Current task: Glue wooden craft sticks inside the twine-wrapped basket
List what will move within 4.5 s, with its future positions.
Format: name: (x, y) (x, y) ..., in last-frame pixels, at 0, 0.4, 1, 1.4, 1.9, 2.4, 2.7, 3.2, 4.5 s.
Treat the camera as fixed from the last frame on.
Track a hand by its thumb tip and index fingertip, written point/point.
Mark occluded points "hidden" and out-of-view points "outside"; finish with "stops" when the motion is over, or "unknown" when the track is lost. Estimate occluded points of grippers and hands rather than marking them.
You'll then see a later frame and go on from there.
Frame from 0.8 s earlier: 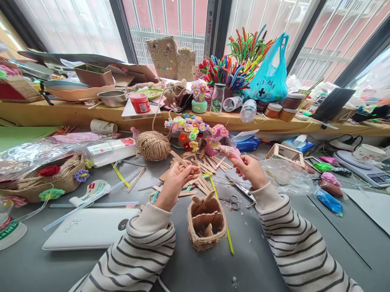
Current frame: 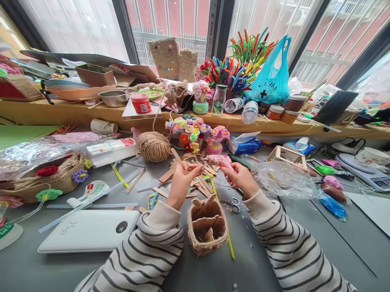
wooden craft stick: (179, 161) (174, 161) (164, 152) (166, 153) (180, 155) (181, 163) (181, 164) (185, 169) (186, 175)
pink hot glue gun: (222, 162) (229, 154) (253, 147) (253, 147) (255, 145) (256, 157) (257, 161) (256, 164) (257, 168)
left hand: (197, 161)/(197, 157) (191, 162)/(191, 159) (177, 155)/(178, 155) (168, 162)/(171, 164) (184, 159)/(184, 161) (186, 163)/(187, 169) (186, 162)/(187, 176) (182, 160)/(186, 186) (185, 166)/(187, 196)
right hand: (222, 167)/(222, 167) (230, 160)/(229, 161) (254, 144)/(245, 154) (254, 146)/(246, 154) (248, 154)/(252, 158) (245, 167)/(263, 174) (247, 173)/(266, 184) (247, 175)/(270, 195) (245, 180)/(265, 201)

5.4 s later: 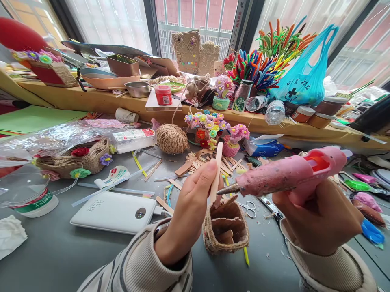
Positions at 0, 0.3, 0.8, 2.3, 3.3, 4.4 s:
wooden craft stick: (216, 172) (216, 172) (218, 173) (220, 176) (221, 177) (222, 179)
pink hot glue gun: (294, 174) (294, 172) (296, 170) (300, 166) (303, 163) (304, 161)
left hand: (216, 162)/(219, 196) (215, 163)/(218, 194) (218, 163)/(220, 193) (219, 163)/(219, 194) (220, 165)/(219, 200) (223, 166)/(219, 201)
right hand: (277, 184)/(304, 211) (280, 183)/(304, 210) (278, 180)/(305, 207) (284, 177)/(306, 201) (285, 174)/(312, 202) (285, 172)/(308, 196)

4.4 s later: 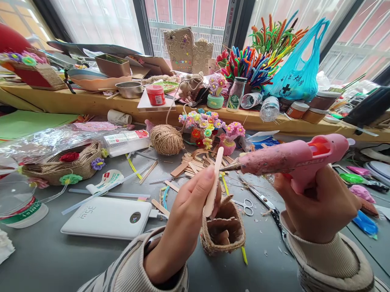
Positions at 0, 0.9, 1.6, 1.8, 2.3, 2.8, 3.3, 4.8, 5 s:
wooden craft stick: (214, 181) (215, 182) (216, 184) (216, 184) (217, 186) (219, 188) (220, 189) (223, 194) (216, 191)
pink hot glue gun: (297, 158) (295, 156) (295, 152) (295, 151) (296, 150) (297, 149) (296, 149) (275, 146) (269, 151)
left hand: (214, 167)/(212, 203) (215, 168)/(213, 203) (219, 170)/(213, 206) (218, 169)/(213, 205) (219, 172)/(214, 207) (220, 172)/(216, 204) (221, 174)/(216, 209) (224, 179)/(216, 221) (216, 176)/(207, 220)
right hand: (279, 170)/(301, 194) (278, 168)/(299, 190) (279, 166)/(300, 186) (278, 166)/(299, 186) (277, 164)/(299, 185) (278, 162)/(298, 183) (278, 162)/(301, 182) (266, 157)/(286, 169) (264, 159)/(279, 170)

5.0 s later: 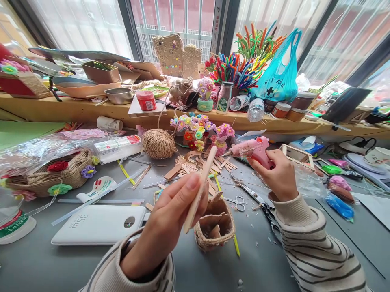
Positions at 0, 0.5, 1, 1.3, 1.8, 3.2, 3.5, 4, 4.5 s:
wooden craft stick: (200, 188) (182, 180) (182, 176) (198, 192) (214, 205) (232, 202) (227, 198) (223, 201) (222, 200)
pink hot glue gun: (253, 149) (259, 172) (247, 180) (248, 181) (252, 198) stops
left hand: (199, 175)/(194, 214) (183, 166)/(174, 208) (183, 164)/(177, 202) (199, 183)/(185, 213) (209, 208)/(191, 230) (218, 248)/(216, 203) (209, 238)/(195, 184) (212, 204)/(215, 203) (210, 199)/(209, 206)
right hand: (249, 157)/(264, 167) (257, 177)/(261, 176) (249, 184)/(252, 179) (250, 180)/(256, 180) (230, 177)/(235, 180) (254, 191)/(257, 192) (247, 191)/(251, 192) (236, 193)/(241, 194) (234, 192)/(236, 193)

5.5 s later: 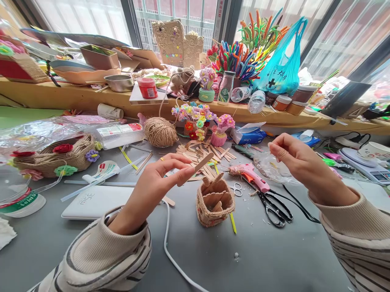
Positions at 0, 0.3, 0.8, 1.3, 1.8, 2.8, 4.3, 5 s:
wooden craft stick: (196, 169) (191, 163) (205, 181) (204, 176) (218, 181) (228, 175) (219, 190) (208, 187)
small square twine-wrapped basket: (214, 203) (214, 203) (214, 203) (214, 203) (214, 203) (214, 203) (203, 190) (201, 189)
left hand: (195, 169)/(188, 183) (187, 164)/(185, 173) (191, 181)/(190, 186) (199, 177)/(193, 191) (207, 185)/(202, 194) (210, 224)/(193, 169) (200, 203)/(197, 177) (201, 202)/(196, 177)
right hand: (267, 145)/(275, 154) (275, 145)/(283, 157) (263, 161)/(268, 166) (261, 151)/(274, 165) (235, 167)/(238, 167) (249, 168)/(258, 173) (233, 184)/(235, 190) (218, 184)/(219, 191)

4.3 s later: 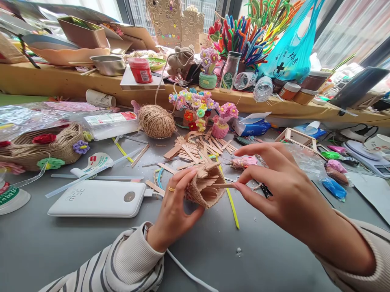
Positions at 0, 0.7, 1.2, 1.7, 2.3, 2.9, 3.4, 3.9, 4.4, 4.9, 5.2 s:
wooden craft stick: (223, 186) (210, 182) (205, 182) (203, 182) (203, 182) (202, 181) (201, 181) (202, 180) (200, 179) stops
small square twine-wrapped basket: (204, 186) (202, 184) (200, 183) (202, 182) (200, 182) (198, 180) stops
left hand: (201, 198)/(198, 172) (201, 197)/(197, 171) (201, 198)/(194, 172) (200, 198)/(191, 172) (200, 199)/(189, 172) (200, 198)/(186, 171) (200, 197)/(186, 170) (200, 198)/(185, 172) stops
right hand: (240, 180)/(241, 186) (222, 179)/(222, 186) (215, 179)/(216, 184) (214, 181)/(213, 182) (212, 182)/(212, 182) (213, 181)/(212, 181) stops

